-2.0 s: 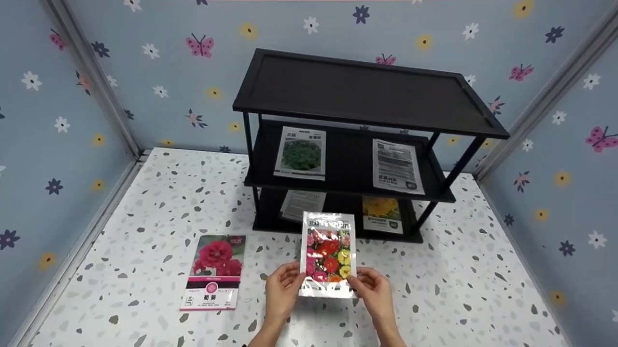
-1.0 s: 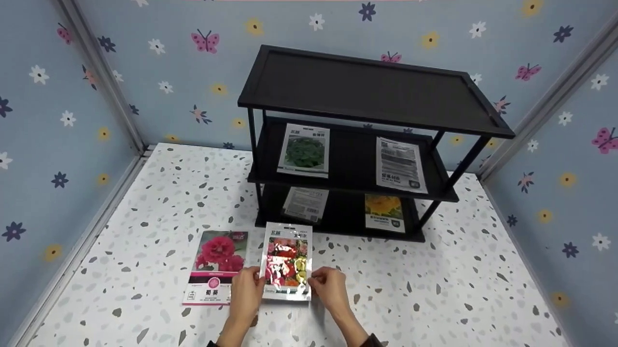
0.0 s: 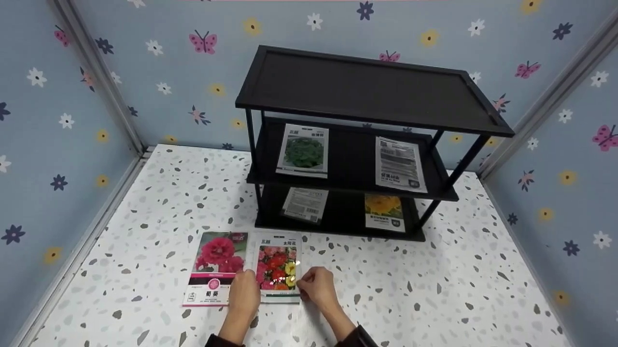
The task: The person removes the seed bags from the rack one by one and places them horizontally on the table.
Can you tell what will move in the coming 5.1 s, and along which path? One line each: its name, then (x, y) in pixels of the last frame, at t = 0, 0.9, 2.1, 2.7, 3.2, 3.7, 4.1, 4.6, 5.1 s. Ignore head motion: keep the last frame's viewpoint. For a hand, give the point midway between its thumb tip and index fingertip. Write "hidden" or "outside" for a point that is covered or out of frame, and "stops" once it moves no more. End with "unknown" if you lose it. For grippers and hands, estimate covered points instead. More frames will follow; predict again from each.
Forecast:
seed packet with green mint leaves: (303, 150) (303, 150) (305, 150) (306, 152) (311, 159) (320, 153) (329, 168) (334, 204) (337, 233)
left hand: (247, 276) (264, 254) (289, 156) (283, 150) (275, 155) (286, 159) (295, 177) (300, 215) (306, 246)
right hand: (293, 277) (311, 257) (322, 155) (319, 156) (325, 160) (338, 157) (347, 180) (353, 217) (356, 244)

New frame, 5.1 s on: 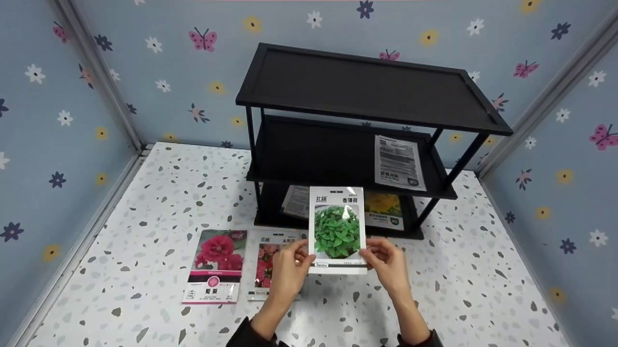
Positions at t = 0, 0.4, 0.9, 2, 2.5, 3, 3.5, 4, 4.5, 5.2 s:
seed packet with green mint leaves: (337, 230) (338, 245) (335, 259) (332, 266) stops
left hand: (305, 244) (307, 258) (306, 276) (304, 281) (305, 282) (309, 267) (320, 244) (358, 216) (376, 170) (375, 160)
right hand: (356, 242) (354, 257) (350, 268) (346, 274) (347, 275) (351, 269) (361, 250) (385, 206) (406, 171) (413, 166)

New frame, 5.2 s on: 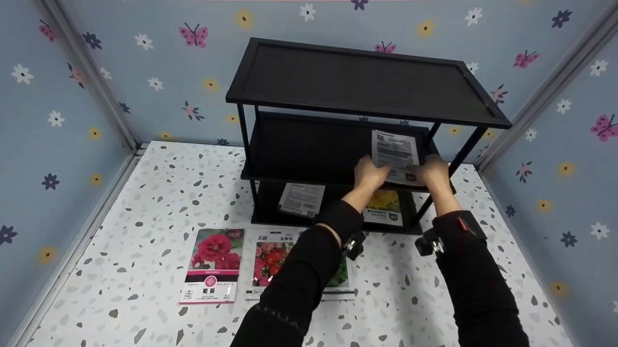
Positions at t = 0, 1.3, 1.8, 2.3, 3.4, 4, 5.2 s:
seed packet with purple leaves: (396, 157) (381, 164) (372, 185) (361, 222) (331, 257) (329, 245) (340, 246)
left hand: (372, 156) (349, 165) (337, 197) (326, 237) (300, 269) (306, 254) (329, 270)
right hand: (410, 161) (399, 167) (392, 192) (382, 228) (347, 258) (340, 248) (338, 255)

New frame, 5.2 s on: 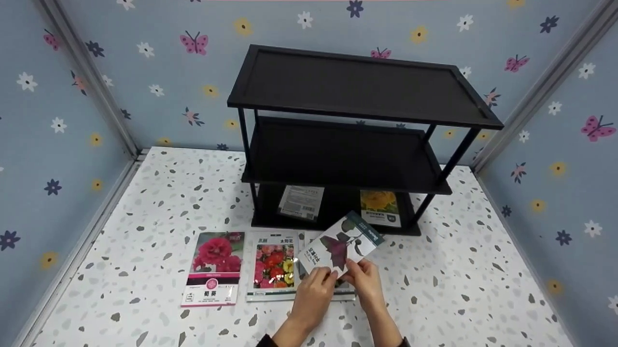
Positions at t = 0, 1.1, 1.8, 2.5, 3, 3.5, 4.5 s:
seed packet with purple leaves: (340, 248) (344, 242) (340, 244) (343, 256) (335, 239) (330, 239) (346, 258)
left hand: (329, 270) (312, 248) (303, 245) (301, 243) (309, 241) (313, 247) (317, 258)
right hand: (338, 256) (345, 249) (363, 248) (370, 250) (358, 246) (349, 250) (360, 251)

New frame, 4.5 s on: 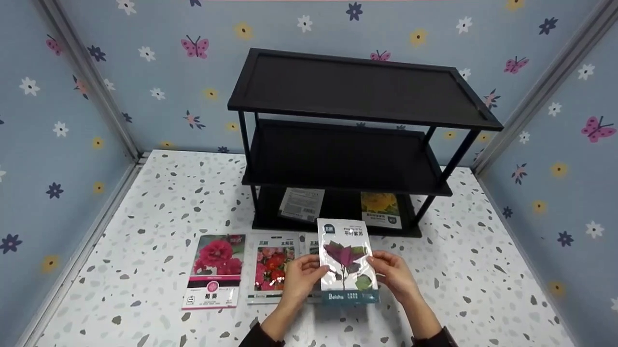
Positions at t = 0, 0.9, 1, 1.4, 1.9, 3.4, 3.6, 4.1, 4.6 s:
seed packet with purple leaves: (347, 260) (386, 262) (388, 264) (386, 268) (383, 268) (375, 261) stops
left hand: (318, 260) (352, 262) (353, 263) (352, 264) (349, 265) (301, 231) (292, 216) (282, 198) (286, 205)
right hand: (361, 253) (392, 261) (394, 261) (395, 262) (394, 263) (350, 229) (336, 220) (318, 206) (314, 206)

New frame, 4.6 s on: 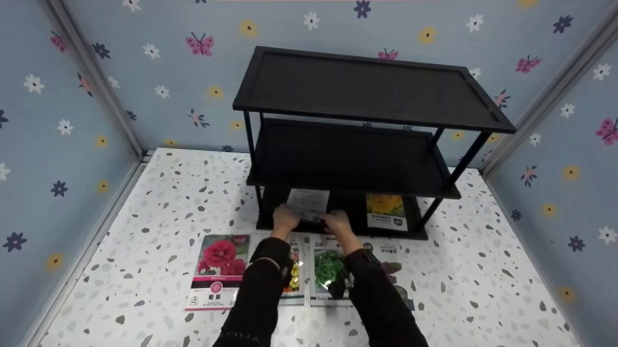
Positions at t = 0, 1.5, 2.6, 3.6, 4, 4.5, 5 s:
seed packet with orange and white poppies: (308, 204) (326, 210) (337, 251) (357, 252) (359, 257) (357, 252) (356, 257)
left hand: (290, 204) (298, 220) (309, 265) (331, 270) (337, 275) (345, 279) (315, 243)
right hand: (319, 207) (341, 216) (354, 266) (352, 249) (354, 253) (360, 255) (362, 257)

